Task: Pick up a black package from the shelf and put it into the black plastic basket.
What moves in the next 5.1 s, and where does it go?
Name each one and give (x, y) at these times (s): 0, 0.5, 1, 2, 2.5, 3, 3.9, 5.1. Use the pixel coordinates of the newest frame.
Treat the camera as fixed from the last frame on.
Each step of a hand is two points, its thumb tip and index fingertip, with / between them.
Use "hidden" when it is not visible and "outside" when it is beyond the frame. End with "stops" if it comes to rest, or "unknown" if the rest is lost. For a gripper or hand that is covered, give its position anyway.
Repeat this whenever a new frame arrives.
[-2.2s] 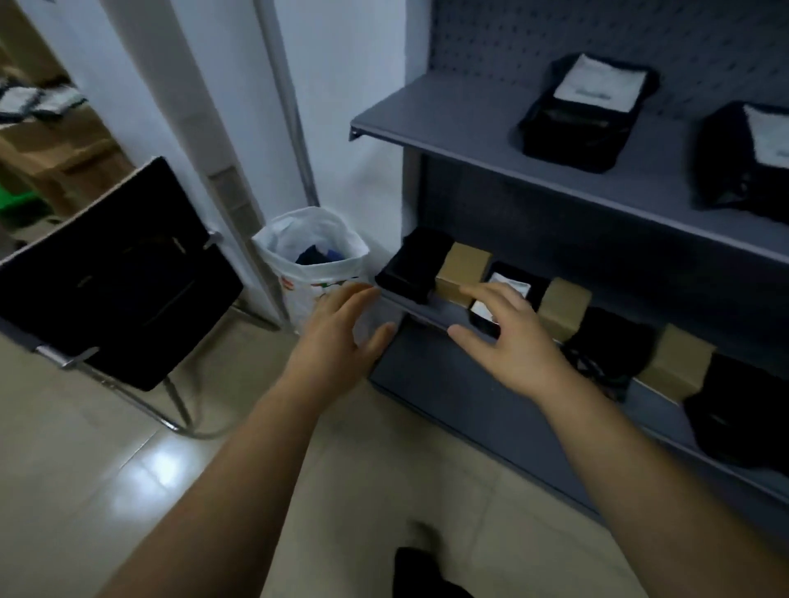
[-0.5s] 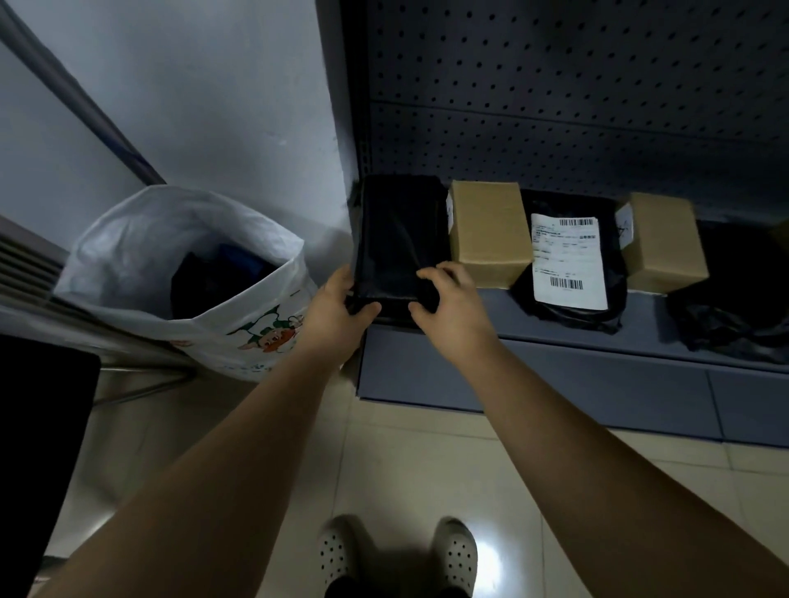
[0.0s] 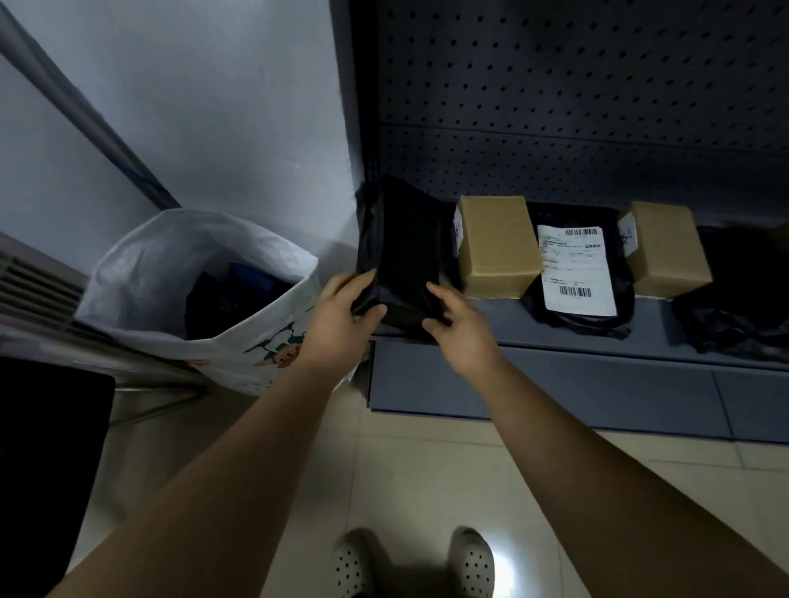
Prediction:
black plastic package with white label: (406, 253) (421, 249) (416, 249) (406, 259) (443, 228) (569, 290) hidden hidden
left hand: (378, 306)/(374, 271) (404, 316)/(406, 295) (408, 305)/(404, 281) (383, 315)/(381, 288) (403, 334)/(386, 281) (474, 474)/(435, 372) unknown
right hand: (426, 322)/(427, 285) (425, 283)/(444, 262) (447, 274)/(443, 275) (421, 312)/(419, 305) (451, 341)/(464, 281) (590, 477)/(576, 381) unknown

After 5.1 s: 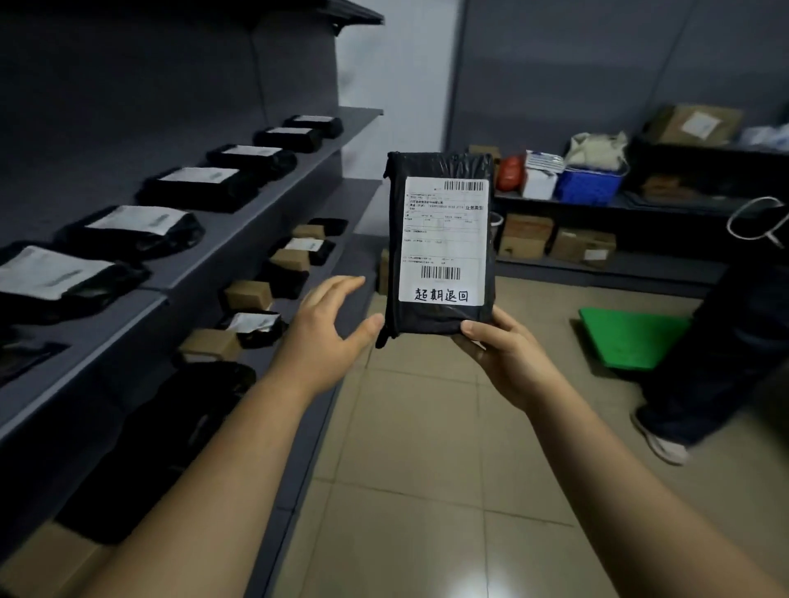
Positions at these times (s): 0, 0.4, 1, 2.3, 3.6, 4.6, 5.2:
black plastic package with white label: (441, 244) (496, 216) (493, 162) (490, 132) (465, 149) (464, 172) (469, 183)
left hand: (378, 314)/(365, 275) (447, 257)/(437, 233) (456, 194)/(451, 178) (471, 143)/(466, 137) (456, 146)/(451, 143) (452, 162)/(448, 159) (457, 168)/(454, 167)
right hand: (462, 331)/(453, 301) (504, 276)/(498, 258) (496, 203)/(494, 193) (494, 152)/(491, 150) (476, 159)/(473, 157) (475, 174)/(473, 177) (475, 188)/(474, 190)

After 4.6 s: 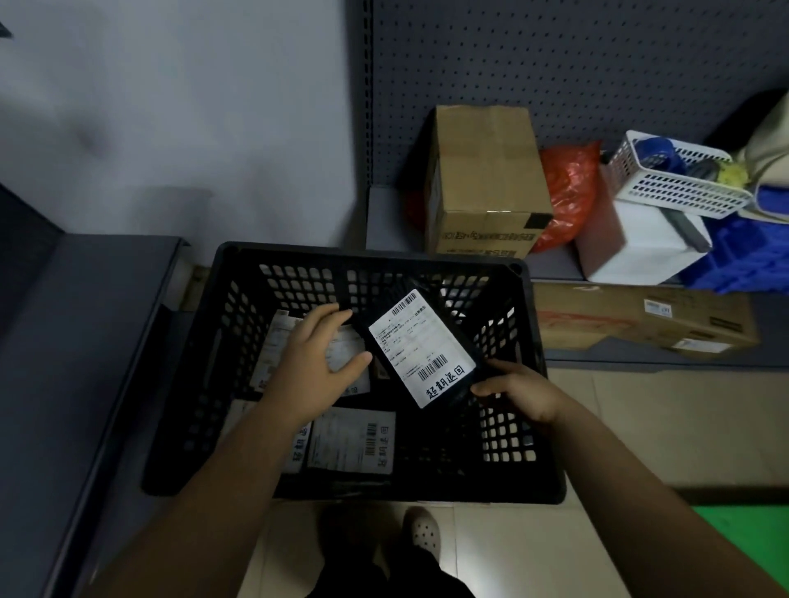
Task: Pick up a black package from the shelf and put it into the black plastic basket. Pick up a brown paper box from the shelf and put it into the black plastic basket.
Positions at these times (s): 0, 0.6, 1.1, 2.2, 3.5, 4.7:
black plastic package with white label: (420, 348) (440, 365) (448, 363) (448, 374) (449, 370) outside
left hand: (366, 352)/(350, 310) (393, 362)/(379, 327) (388, 362)/(373, 327) (398, 365)/(384, 336) (403, 369)/(391, 337) unknown
right hand: (471, 392)/(460, 370) (468, 417)/(461, 406) (468, 413)/(462, 403) (453, 404)/(469, 375) (440, 406)/(463, 361) outside

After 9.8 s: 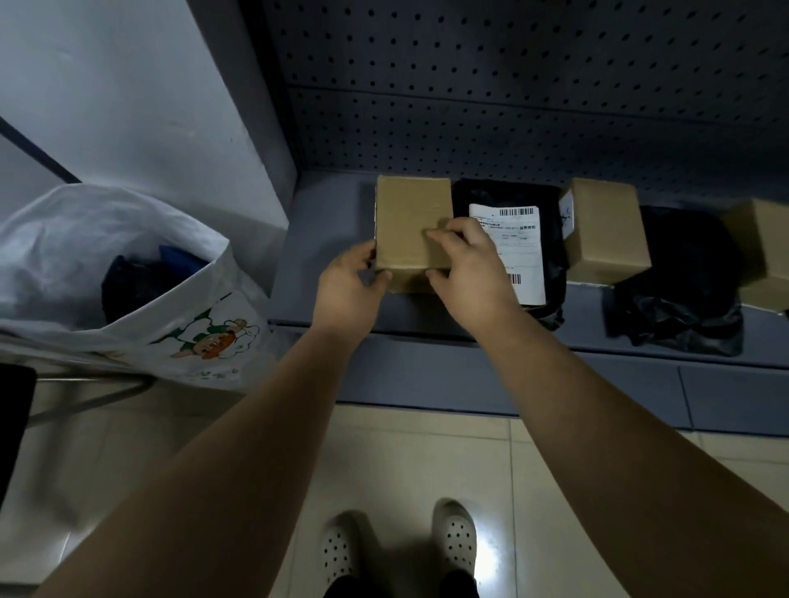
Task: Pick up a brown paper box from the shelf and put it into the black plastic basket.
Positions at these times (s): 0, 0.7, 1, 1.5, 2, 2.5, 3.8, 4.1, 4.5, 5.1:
small brown paper box with white label: (413, 229) (405, 227) (402, 223) (414, 239) (396, 241) (385, 237) (454, 210) (553, 208) hidden hidden
left hand: (385, 271)/(379, 242) (400, 271)/(381, 227) (399, 269)/(389, 222) (391, 270)/(382, 238) (389, 267)/(380, 241) (376, 269)/(349, 223) (391, 307)/(384, 258) (397, 375)/(374, 249) unknown
right hand: (433, 274)/(431, 233) (422, 249)/(429, 224) (438, 256)/(433, 230) (433, 265)/(444, 235) (451, 256)/(459, 241) (439, 263)/(444, 251) (471, 303)/(495, 255) (584, 381)/(590, 282) unknown

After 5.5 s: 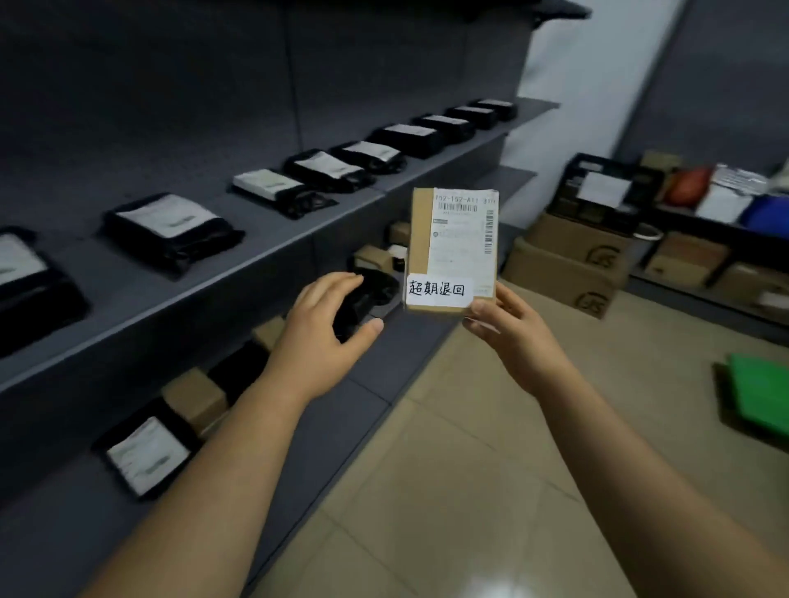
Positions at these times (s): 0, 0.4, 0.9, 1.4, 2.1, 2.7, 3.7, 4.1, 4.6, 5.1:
small brown paper box with white label: (451, 250) (628, 247) (659, 206) (682, 162) (681, 141) (669, 125) (653, 139) (644, 151) (639, 168) (635, 171)
left hand: (378, 318)/(364, 275) (561, 278)/(556, 247) (614, 229)/(605, 211) (635, 177)/(634, 165) (654, 154)/(647, 147) (637, 136)/(636, 128) (632, 142)/(631, 137) (624, 151)/(624, 147) (629, 158)/(624, 160) (625, 166)/(620, 163)
right hand: (469, 307)/(467, 279) (636, 295)/(634, 276) (663, 240)/(666, 231) (681, 187)/(686, 180) (680, 163)/(689, 152) (668, 143)/(675, 133) (654, 146)/(656, 147) (645, 157)/(646, 158) (644, 172)/(643, 173) (646, 173)/(645, 173)

